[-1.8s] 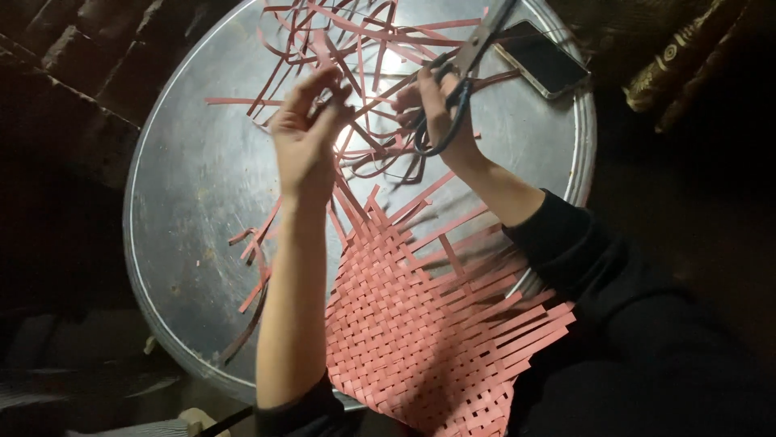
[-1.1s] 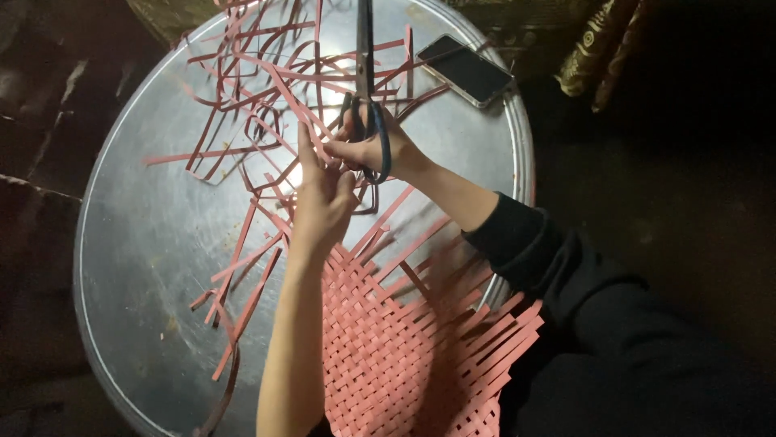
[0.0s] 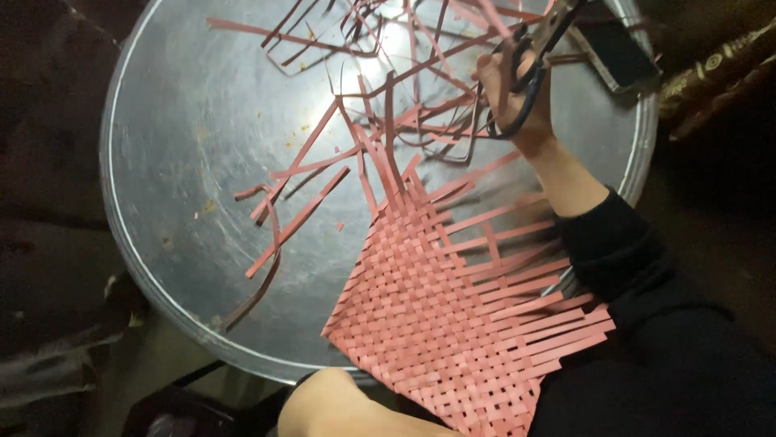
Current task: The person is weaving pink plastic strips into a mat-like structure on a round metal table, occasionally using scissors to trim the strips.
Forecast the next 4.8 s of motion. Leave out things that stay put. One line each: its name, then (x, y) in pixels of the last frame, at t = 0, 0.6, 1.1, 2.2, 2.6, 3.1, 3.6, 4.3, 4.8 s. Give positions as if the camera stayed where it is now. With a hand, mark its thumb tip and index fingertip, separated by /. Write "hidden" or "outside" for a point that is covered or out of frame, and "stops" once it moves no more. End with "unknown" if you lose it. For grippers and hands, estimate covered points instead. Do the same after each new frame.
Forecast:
black-handled scissors: (533, 51) (541, 39) (550, 38) (542, 42) (585, 61) (606, 124) (457, 116) (413, 206) (393, 205)
pink plastic strip: hidden hidden (395, 79) outside (226, 85) (253, 109) (130, 29) (246, 97) (330, 129)
left hand: (422, 381)/(395, 381) (364, 331)/(360, 351) (339, 105)/(347, 93) (136, 51)/(144, 40) (178, 102)/(168, 82) (201, 136)/(157, 98) (106, 84)/(47, 66) (239, 165)/(215, 157) (318, 176)/(301, 167)
right hand: (481, 57)/(486, 80) (481, 54)/(494, 71) (486, 52)/(498, 64) (474, 64)/(483, 80) (506, 70)/(509, 81) (520, 122)/(536, 111) (438, 147)/(447, 134) (421, 220)/(433, 229) (378, 216)/(414, 216)

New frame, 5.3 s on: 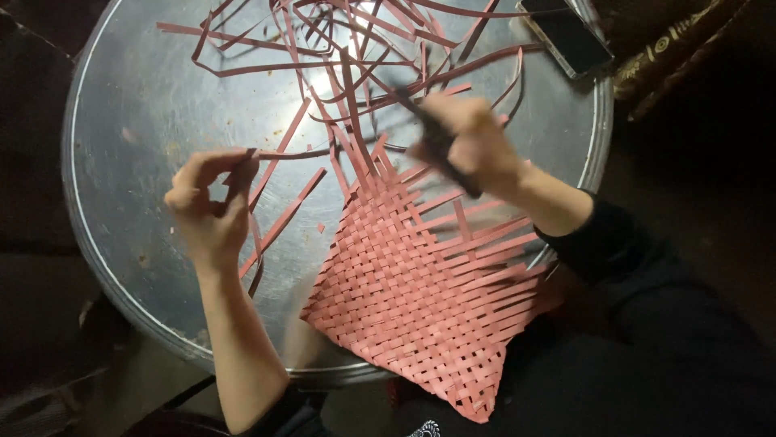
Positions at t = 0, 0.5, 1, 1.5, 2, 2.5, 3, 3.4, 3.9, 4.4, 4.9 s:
black-handled scissors: (432, 131) (460, 79) (451, 63) stops
pink plastic strip: (251, 155) (193, 97) (366, 119) (426, 74) (368, 92) (298, 95) (286, 96) (334, 79) (320, 103) (318, 106) (311, 107)
left hand: (257, 157)/(247, 153) (296, 185)/(293, 188) (403, 215)/(404, 218) (368, 222)/(340, 190) (372, 227)/(351, 185) (373, 226)/(351, 187) (369, 225)/(351, 189) (369, 227)/(354, 192) (368, 227)/(354, 193) (369, 227)/(357, 191) (368, 225)/(361, 189)
right hand: (409, 152)/(420, 137) (468, 105)/(492, 86) (385, 183)/(376, 182) (429, 109)/(424, 132) (377, 163)/(376, 161) (375, 170)/(370, 158) (369, 169)/(366, 160) (377, 139)/(364, 136) (388, 134)/(384, 136) (391, 146)/(399, 154) (386, 158)/(389, 141)

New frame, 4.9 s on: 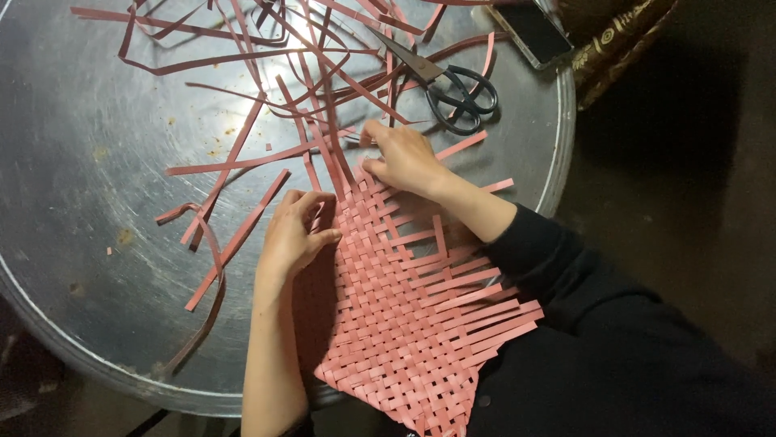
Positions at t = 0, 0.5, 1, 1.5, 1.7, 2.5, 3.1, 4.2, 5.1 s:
pink plastic strip: (285, 107) (280, 142) (274, 157) (269, 161) (271, 160) (260, 157) hidden hidden hidden
left hand: (340, 239)/(334, 200) (343, 238)/(335, 198) (342, 235)/(332, 205) (327, 203)/(321, 198) (327, 202)/(315, 201) (327, 203)/(322, 204) (328, 202)/(328, 193) stops
right hand: (363, 170)/(368, 151) (373, 199)/(365, 180) (372, 200)/(362, 183) (371, 201)/(365, 187) (372, 200)/(364, 185) (370, 198)/(361, 182) (398, 86)/(389, 113) outside/(319, 24) outside

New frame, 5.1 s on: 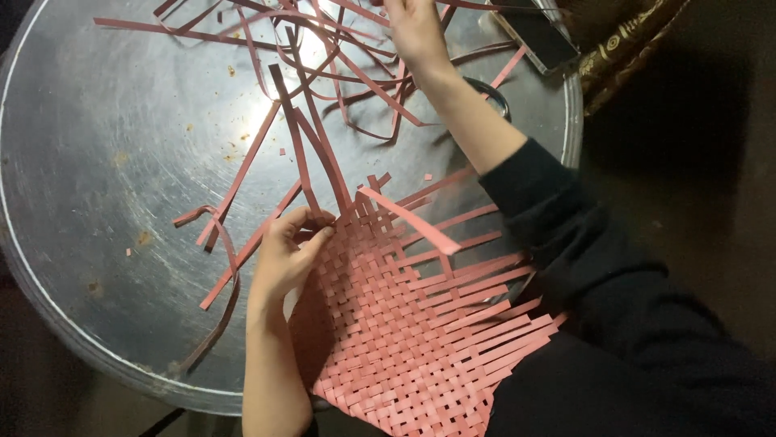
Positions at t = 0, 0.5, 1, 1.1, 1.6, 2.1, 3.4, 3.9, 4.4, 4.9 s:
pink plastic strip: hidden (312, 63) (332, 75) (358, 64) (369, 116) (349, 127) (305, 88) (306, 82) (313, 79) (306, 82)
left hand: (331, 229)/(335, 222) (335, 226)/(337, 218) (334, 227)/(338, 217) (336, 228)/(338, 219) (336, 229)/(341, 220) (335, 226)/(338, 219) (334, 223)/(334, 219) (336, 222)/(333, 219) (347, 237)/(339, 207) (345, 239)/(332, 213)
right hand: outside/(362, 0) (354, 91)/(348, 116) (341, 127)/(339, 135) (346, 113)/(338, 110) (338, 180)/(326, 179) (344, 197)/(326, 197) (329, 207)/(337, 208) (327, 197)/(330, 204) (332, 202)/(335, 201) (338, 203)/(331, 206)

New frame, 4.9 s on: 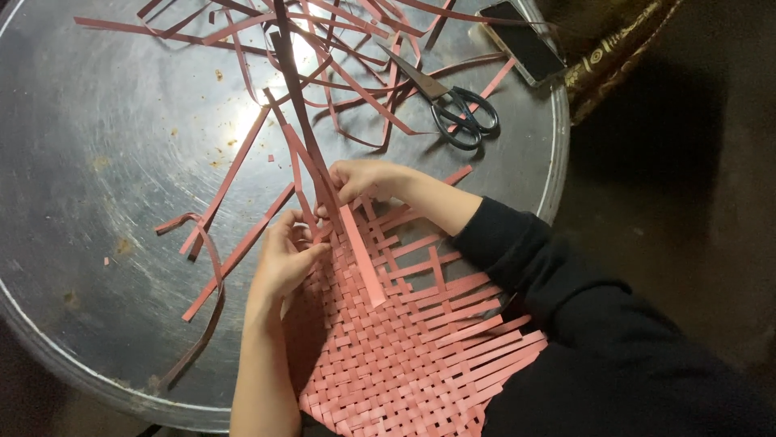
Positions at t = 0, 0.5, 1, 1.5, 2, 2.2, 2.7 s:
left hand: (336, 250)/(323, 224) (333, 251)/(320, 226) (333, 251)/(324, 223) (331, 248)/(330, 223) (332, 245)/(331, 222) (332, 244)/(333, 222) (341, 233)/(329, 219)
right hand: (329, 213)/(321, 216) (331, 216)/(323, 215) (325, 215)/(319, 213) (325, 199)/(323, 203) (323, 149)/(329, 158) (352, 187)/(344, 167) (365, 211)/(339, 184)

